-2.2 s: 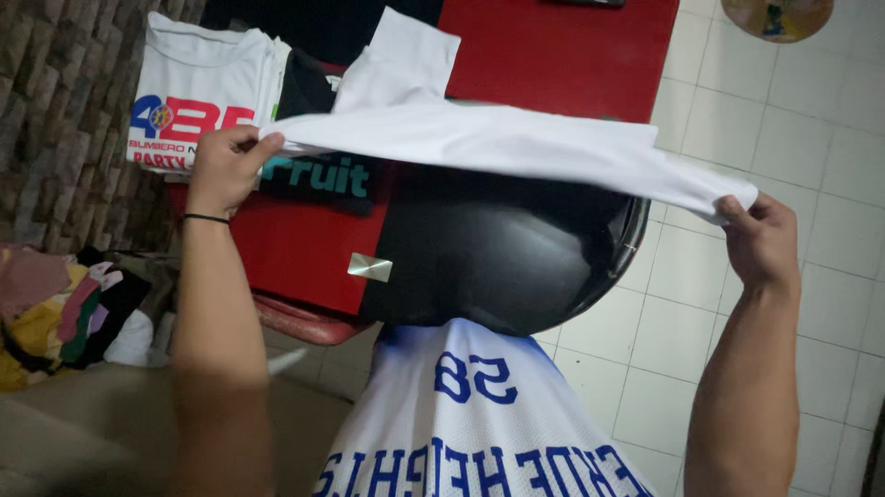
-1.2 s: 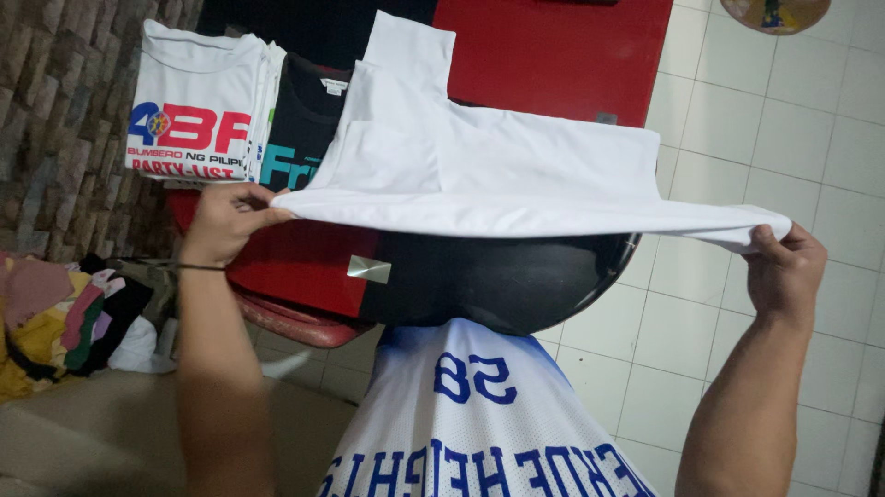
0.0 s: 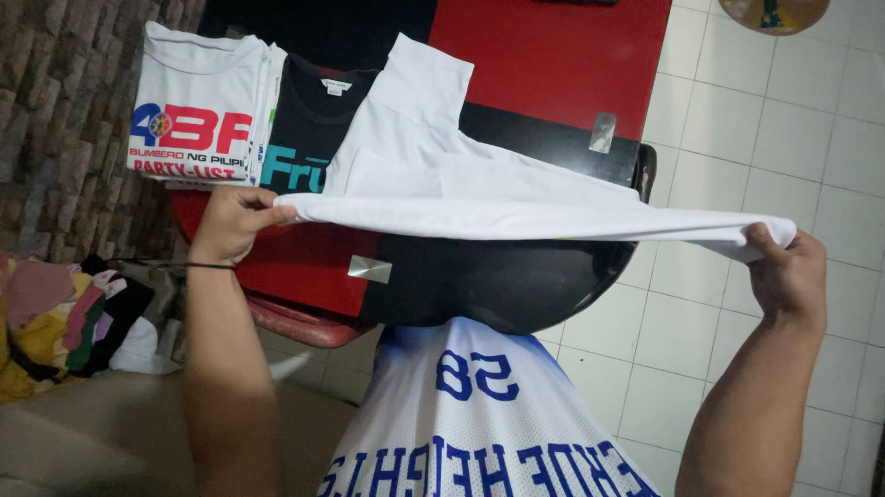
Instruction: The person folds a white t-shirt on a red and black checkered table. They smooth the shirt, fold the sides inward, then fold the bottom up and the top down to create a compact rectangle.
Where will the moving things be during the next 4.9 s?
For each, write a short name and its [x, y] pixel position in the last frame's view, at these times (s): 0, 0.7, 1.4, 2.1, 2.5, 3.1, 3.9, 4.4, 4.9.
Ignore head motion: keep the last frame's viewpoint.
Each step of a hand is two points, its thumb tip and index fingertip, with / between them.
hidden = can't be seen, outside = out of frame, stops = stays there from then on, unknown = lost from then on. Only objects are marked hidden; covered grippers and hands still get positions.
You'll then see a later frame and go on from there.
white t-shirt with yellow print: [484, 186] [492, 168] [586, 16] [461, 141] [459, 160] [462, 178] stops
left hand: [291, 213]/[286, 212] [244, 94]/[249, 107] outside [276, 203]/[270, 201] [274, 241]/[268, 235] [288, 274]/[283, 271] [290, 270]/[281, 276] [291, 271]/[281, 274] [432, 257]/[427, 223]
right hand: [758, 223]/[753, 227] [833, 187]/[864, 155] [876, 33]/outside [629, 227]/[633, 222] [629, 251]/[634, 248] [634, 274]/[643, 268] [631, 274]/[640, 268] [626, 279]/[634, 274] [483, 250]/[482, 219]

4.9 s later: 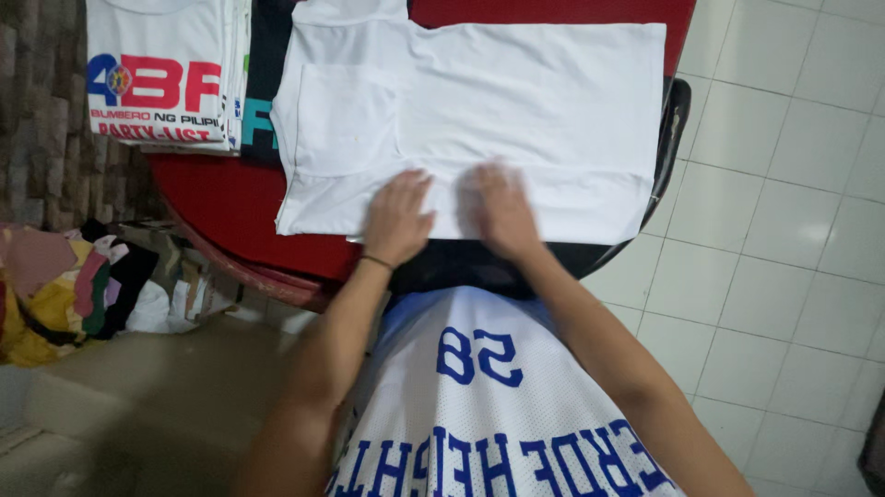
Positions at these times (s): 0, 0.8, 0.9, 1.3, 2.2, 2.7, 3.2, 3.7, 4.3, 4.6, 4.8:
left hand: [427, 215]/[421, 178] [454, 165]/[454, 156] [455, 163]/[452, 160] [456, 163]/[452, 159] [477, 214]/[467, 169] [374, 225]/[339, 196] [329, 223]/[285, 206] [281, 219]/[272, 222] [461, 202]/[452, 160] stops
right hand: [484, 206]/[482, 171] [637, 187]/[639, 175] [639, 184]/[644, 173] [639, 166]/[648, 159] [482, 205]/[483, 170] [574, 181]/[597, 147] [599, 183]/[630, 153] [587, 185]/[616, 156] [477, 200]/[487, 160] [512, 193]/[527, 155] [558, 184]/[579, 149]

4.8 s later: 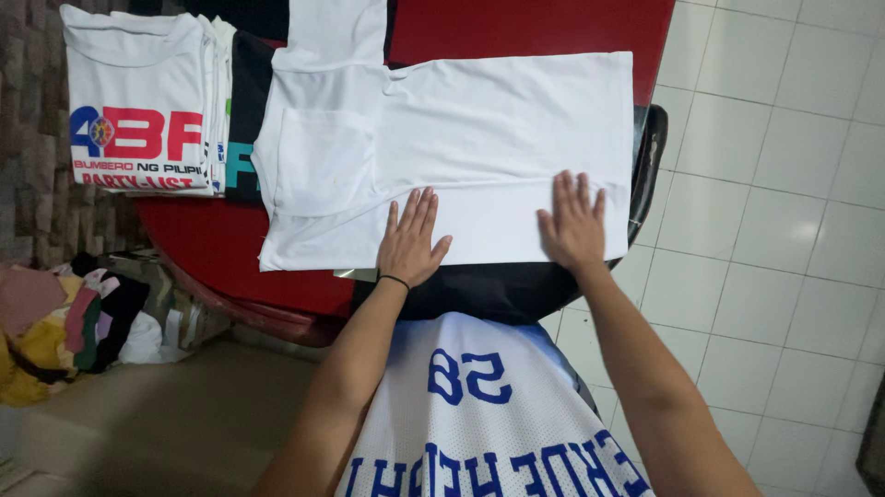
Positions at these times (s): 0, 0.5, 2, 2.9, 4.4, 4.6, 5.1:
left hand: [450, 237]/[433, 193] [450, 236]/[434, 194] [450, 237]/[433, 194] [319, 261]/[277, 241] [271, 265]/[260, 270] [270, 265]/[261, 269] [302, 251]/[284, 240]
right hand: [540, 210]/[559, 175] [558, 208]/[584, 175] [505, 220]/[522, 180] [516, 223]/[533, 186] [534, 220]/[555, 185] [535, 220]/[555, 185] [541, 216]/[565, 180]

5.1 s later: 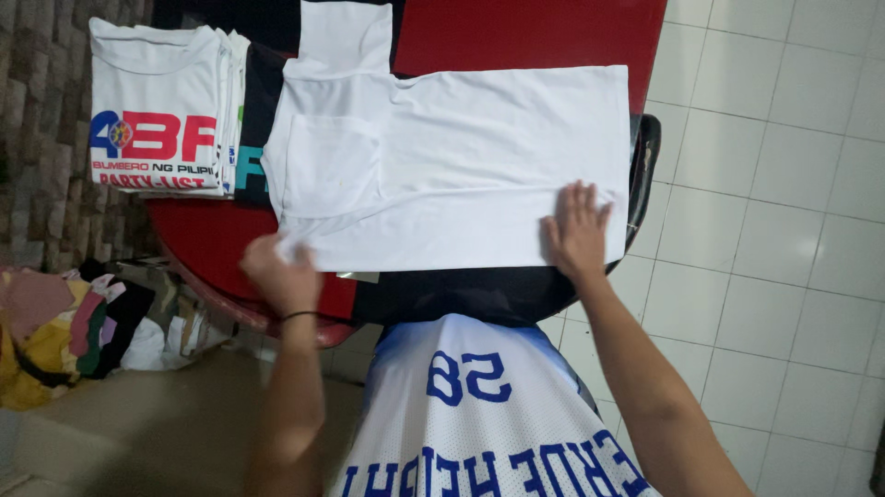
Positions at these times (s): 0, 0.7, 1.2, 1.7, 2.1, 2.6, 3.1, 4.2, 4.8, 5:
white t-shirt with yellow print: [442, 164] [443, 165] [447, 164] [446, 163] [447, 162] [443, 162] [446, 163] [461, 167] [452, 170] [455, 174]
left hand: [307, 248]/[290, 238] [451, 241]/[431, 195] [446, 237]/[420, 192] [461, 239]/[444, 195] [465, 240]/[451, 196] [433, 243]/[412, 203] [326, 254]/[288, 230] [324, 131]/[314, 124] [308, 254]/[316, 247] [316, 262]/[322, 249]
right hand: [542, 217]/[565, 182] [473, 235]/[482, 197] [542, 218]/[562, 183] [508, 226]/[526, 187] [499, 229]/[511, 192] [548, 219]/[567, 184] [546, 218]/[567, 183] [398, 144]/[405, 139] [398, 247]/[396, 239] [408, 250]/[403, 239]

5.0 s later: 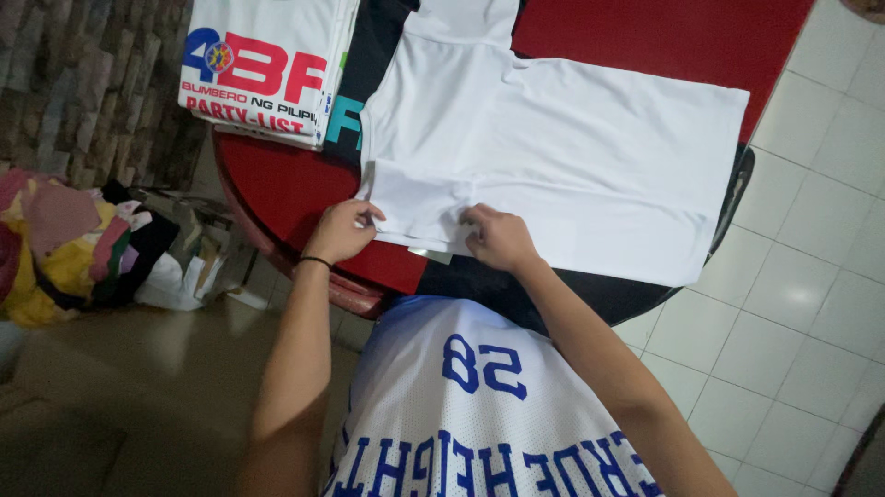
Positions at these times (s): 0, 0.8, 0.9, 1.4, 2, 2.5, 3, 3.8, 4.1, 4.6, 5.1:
left hand: [373, 226]/[380, 213] [378, 225]/[390, 165] [378, 223]/[391, 163] [378, 224]/[386, 164] [382, 217]/[385, 163] [420, 211]/[425, 177] [440, 229]/[417, 171] [447, 221]/[438, 176] [465, 223]/[459, 176] [538, 227]/[534, 184] [542, 229]/[536, 185]
right hand: [471, 230]/[468, 218] [461, 223]/[471, 176] [459, 226]/[471, 175] [464, 218]/[473, 174] [469, 217]/[483, 173] [445, 217]/[450, 178] [453, 221]/[478, 177] [580, 224]/[607, 192] [587, 226]/[617, 194] [577, 228]/[598, 192] [646, 226]/[678, 197]

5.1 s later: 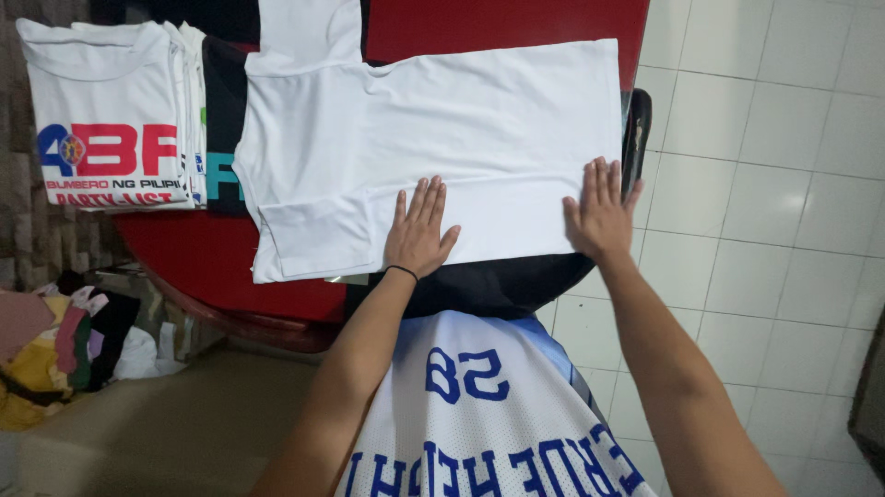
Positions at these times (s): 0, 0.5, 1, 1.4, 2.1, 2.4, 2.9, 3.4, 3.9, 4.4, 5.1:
left hand: [459, 227]/[443, 184] [459, 244]/[447, 199] [450, 246]/[437, 203] [353, 225]/[327, 193] [368, 231]/[356, 195] [369, 234]/[355, 199] [295, 257]/[258, 241] [337, 244]/[304, 213] [424, 233]/[408, 189] [433, 157]/[419, 112] [444, 140]/[429, 95]
right hand: [562, 199]/[589, 162] [488, 223]/[503, 184] [544, 214]/[568, 177] [507, 217]/[531, 179] [502, 222]/[522, 185] [502, 222]/[523, 185] [502, 223]/[522, 185] [470, 227]/[482, 186] [463, 216]/[478, 175] [448, 147]/[455, 109] [548, 72]/[566, 39]

